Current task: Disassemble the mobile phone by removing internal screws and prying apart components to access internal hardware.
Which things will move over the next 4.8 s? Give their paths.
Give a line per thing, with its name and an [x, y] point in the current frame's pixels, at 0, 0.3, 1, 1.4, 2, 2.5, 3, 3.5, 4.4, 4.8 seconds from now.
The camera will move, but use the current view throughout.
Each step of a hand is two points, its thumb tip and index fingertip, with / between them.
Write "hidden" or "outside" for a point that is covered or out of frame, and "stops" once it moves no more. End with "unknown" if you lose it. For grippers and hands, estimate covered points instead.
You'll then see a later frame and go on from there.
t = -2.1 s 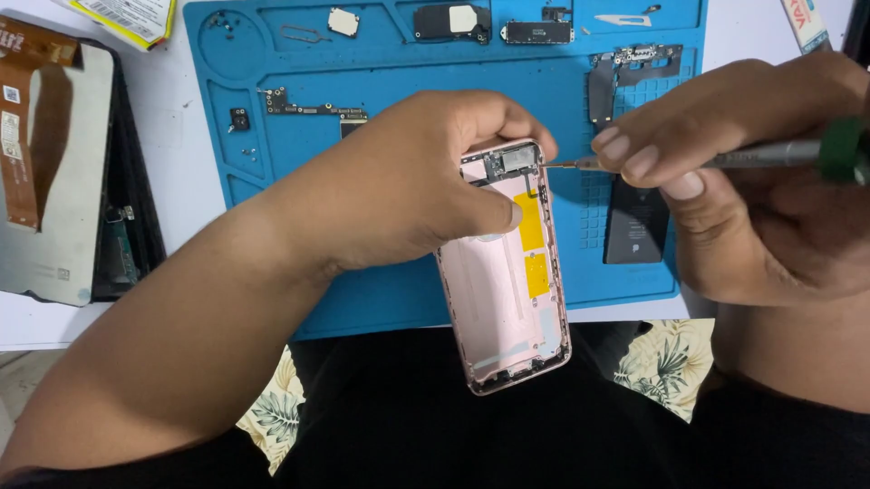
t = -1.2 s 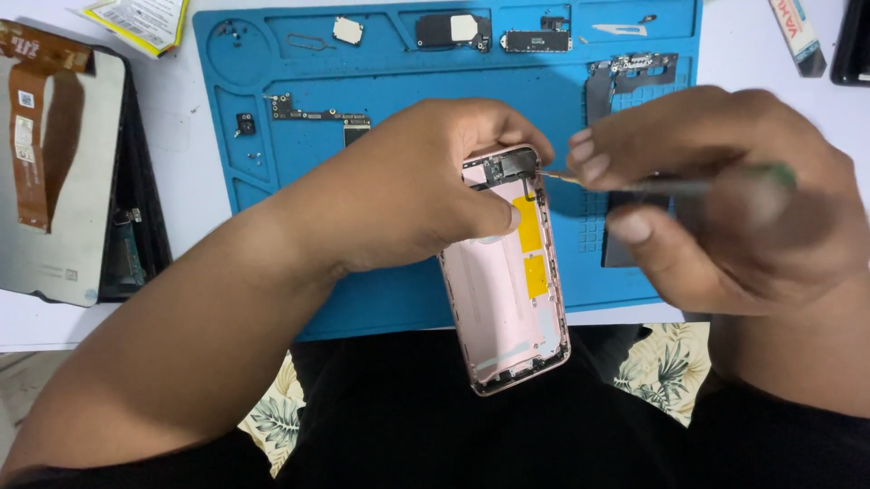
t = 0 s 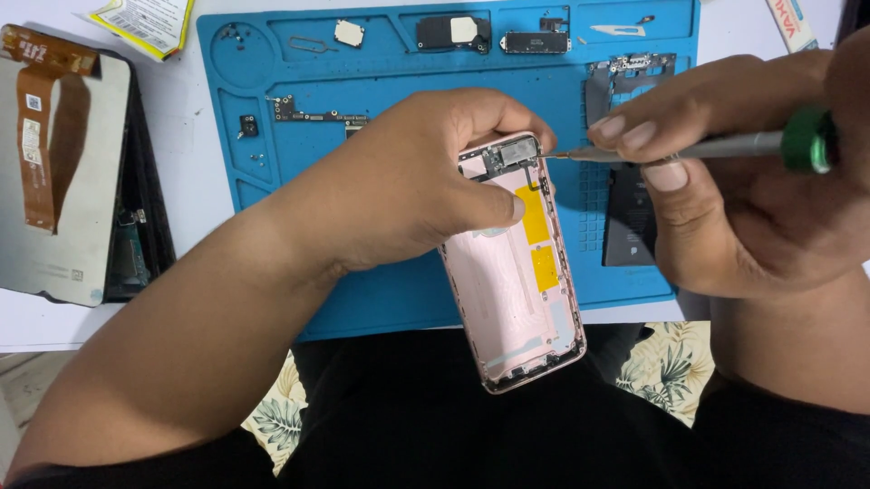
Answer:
pink phone housing: [510, 265] [510, 265] [512, 265] [512, 264] [512, 265] [513, 263] [513, 268] [514, 266] [531, 211] [555, 152]
green-capped screwdriver: [714, 148] [721, 146] [725, 146] [725, 147] [731, 145] [731, 145] [737, 146] [733, 148] [619, 144] [675, 99]
left hand: [504, 208]/[551, 161] [504, 207]/[553, 159] [512, 209]/[553, 159] [508, 208]/[554, 160] [512, 210]/[554, 161] [509, 208]/[557, 160] [510, 210]/[555, 167] [513, 211]/[554, 161] [523, 160]/[535, 85] [476, 30]/[519, 47]
right hand: [662, 154]/[691, 89] [663, 152]/[848, 52] [662, 150]/[657, 137] [663, 154]/[674, 120] [668, 151]/[666, 134] [676, 151]/[668, 138] [678, 148]/[669, 136] [678, 154]/[663, 139] [556, 186]/[549, 164] [590, 138]/[589, 93]

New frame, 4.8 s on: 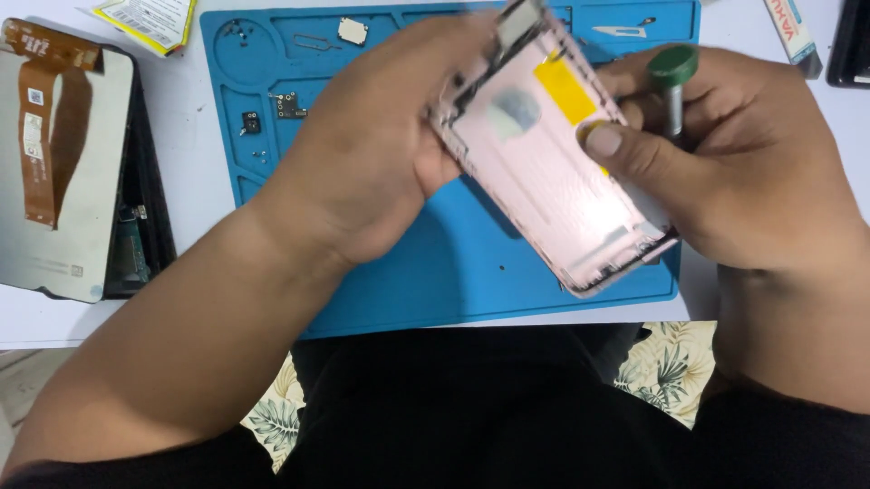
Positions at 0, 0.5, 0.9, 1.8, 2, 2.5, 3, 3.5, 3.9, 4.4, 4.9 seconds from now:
pink phone housing: [555, 149] [556, 95] [549, 107] [589, 81] [674, 67] [620, 98] [414, 56] [427, 58] [443, 61] [465, 69] [477, 75]
green-capped screwdriver: [673, 98] [666, 74] [673, 71] [746, 176] [763, 142] [806, 60] [556, 142] [525, 133] [503, 256] [787, 86] [722, 162]
red-capped screwdriver: hidden [549, 254] [549, 254] [549, 254] [549, 254] [549, 254] [549, 254] [549, 254] [491, 225] [768, 64] [771, 88]
left hand: [479, 26]/[521, 44] [439, 8]/[513, 0] [441, 23]/[514, 19] [426, 38]/[520, 64] [425, 22]/[522, 59] [523, 58]/[561, 34] outside/[296, 30] outside/[309, 53] outside/[344, 30] outside/[347, 42] [434, 26]/[386, 51]
right hand: [589, 136]/[589, 91] [603, 94]/[624, 50] [593, 95]/[604, 60] [640, 121]/[675, 92] [746, 89]/[777, 15] [697, 67]/[758, 139] [556, 152]/[541, 129] [551, 127]/[520, 105] [504, 253]/[535, 234] [764, 93]/[806, 148] [647, 188]/[706, 136]

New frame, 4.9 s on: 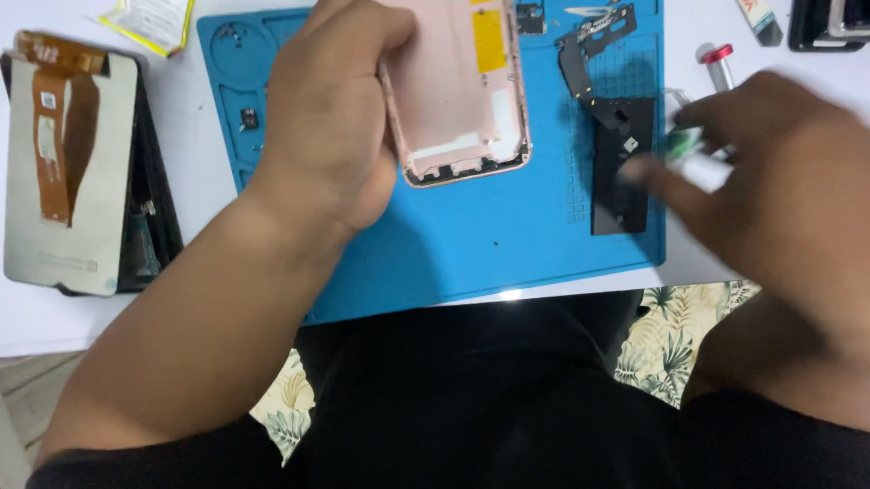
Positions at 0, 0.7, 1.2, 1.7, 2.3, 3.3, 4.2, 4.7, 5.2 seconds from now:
pink phone housing: [451, 75] [444, 74] [408, 55] [364, 40] [518, 313] [514, 272] [519, 261] [518, 239] [517, 221]
green-capped screwdriver: [696, 144] [685, 122] [738, 148] [686, 157] [775, 82] [716, 101] [719, 122] [701, 129] [713, 125]
black phone battery: [621, 166] [643, 178] [648, 211] [615, 217] [677, 150] [644, 141] [648, 158] [642, 158] [662, 154]
left hand: [407, 32]/[364, 58] [399, 13]/[374, 34] outside outside [505, 292]/[510, 282] [507, 279]/[507, 243] [525, 286]/[514, 228] [520, 276]/[463, 172] [506, 266]/[468, 189]
right hand: [628, 175]/[680, 121] [637, 229]/[709, 120] [674, 199]/[664, 76] [635, 208]/[608, 101] [693, 100]/[697, 64] [665, 89]/[685, 55] [665, 110]/[677, 78] [619, 152]/[663, 76] [639, 150]/[674, 74]

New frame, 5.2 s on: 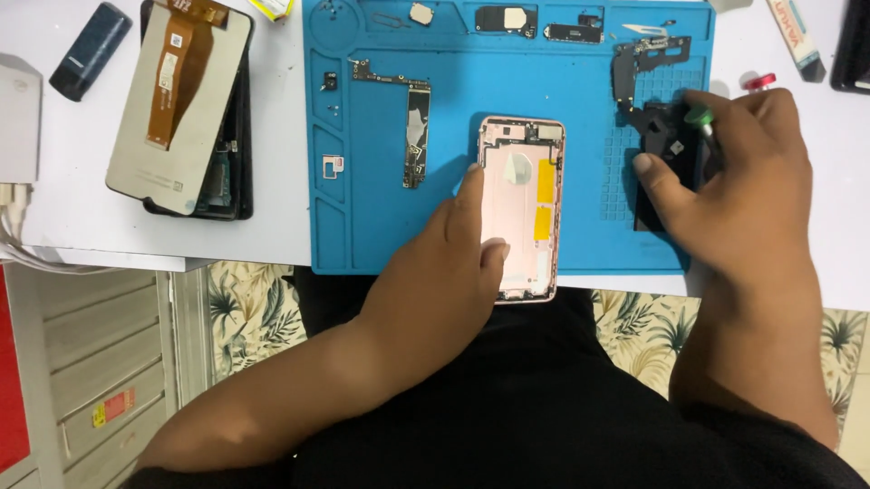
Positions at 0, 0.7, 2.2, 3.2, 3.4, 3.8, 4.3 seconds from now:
pink phone housing: [519, 209] [504, 217] [525, 229] stops
green-capped screwdriver: [705, 128] hidden [751, 144] stops
red-capped screwdriver: [759, 84] [759, 84] hidden [618, 114] [589, 135] stops
left hand: [503, 250]/[478, 174] [521, 264]/[510, 206] [532, 288]/[522, 254] stops
right hand: [647, 164]/[689, 95] [806, 186]/[779, 148] [822, 145]/[799, 118] [610, 132]/[657, 63] [573, 166]/[603, 102] [585, 152]/[581, 102] [577, 168]/[590, 111]

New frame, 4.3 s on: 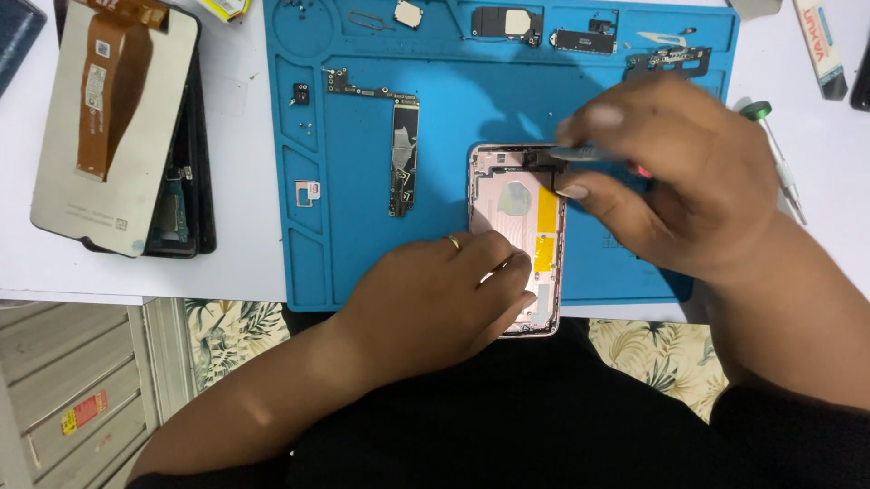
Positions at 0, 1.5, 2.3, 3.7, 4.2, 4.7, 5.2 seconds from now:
red-capped screwdriver: [598, 156] [585, 158] [639, 118] [668, 56] [695, 60] [636, 124] [621, 134]
left hand: [524, 301]/[518, 263] [521, 297]/[513, 261] [519, 299]/[513, 263] [549, 195]/[526, 98] [542, 194]/[521, 105] [498, 171]/[491, 159] [511, 171]/[501, 156]
right hand: [580, 177]/[599, 117] [566, 176]/[593, 128] [618, 130]/[710, 21] [631, 48]/outside [666, 49]/outside [607, 132]/[709, 44] [596, 142]/[672, 65]

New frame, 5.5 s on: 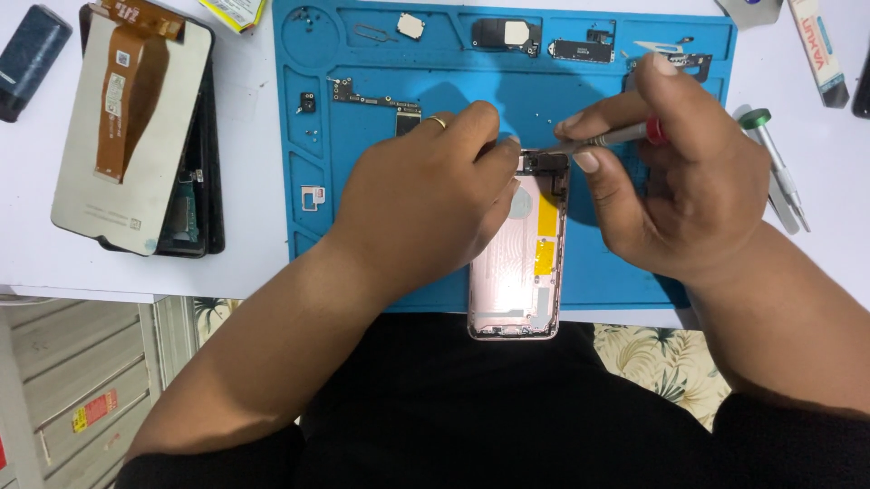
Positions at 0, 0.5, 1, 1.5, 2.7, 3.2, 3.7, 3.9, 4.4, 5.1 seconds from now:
red-capped screwdriver: [609, 137] [599, 150] [565, 155] [546, 157] [541, 158] [589, 158] [566, 157] [599, 144] [634, 131] [691, 78]
left hand: [513, 176]/[504, 153] [512, 175]/[500, 160] [512, 176]/[501, 160] [507, 177]/[494, 163] [509, 176]/[496, 164] [511, 179]/[490, 172] [509, 190]/[499, 159] [509, 188]/[497, 160] [509, 189]/[497, 158] [538, 134]/[515, 144]
right hand: [589, 145]/[652, 68] [582, 157]/[627, 100] [552, 161]/[578, 122] [537, 170]/[556, 132] [552, 161]/[553, 139] [580, 163]/[587, 119] [577, 170]/[590, 134] [590, 163]/[614, 96] [612, 142]/[712, 47] [646, 84]/outside

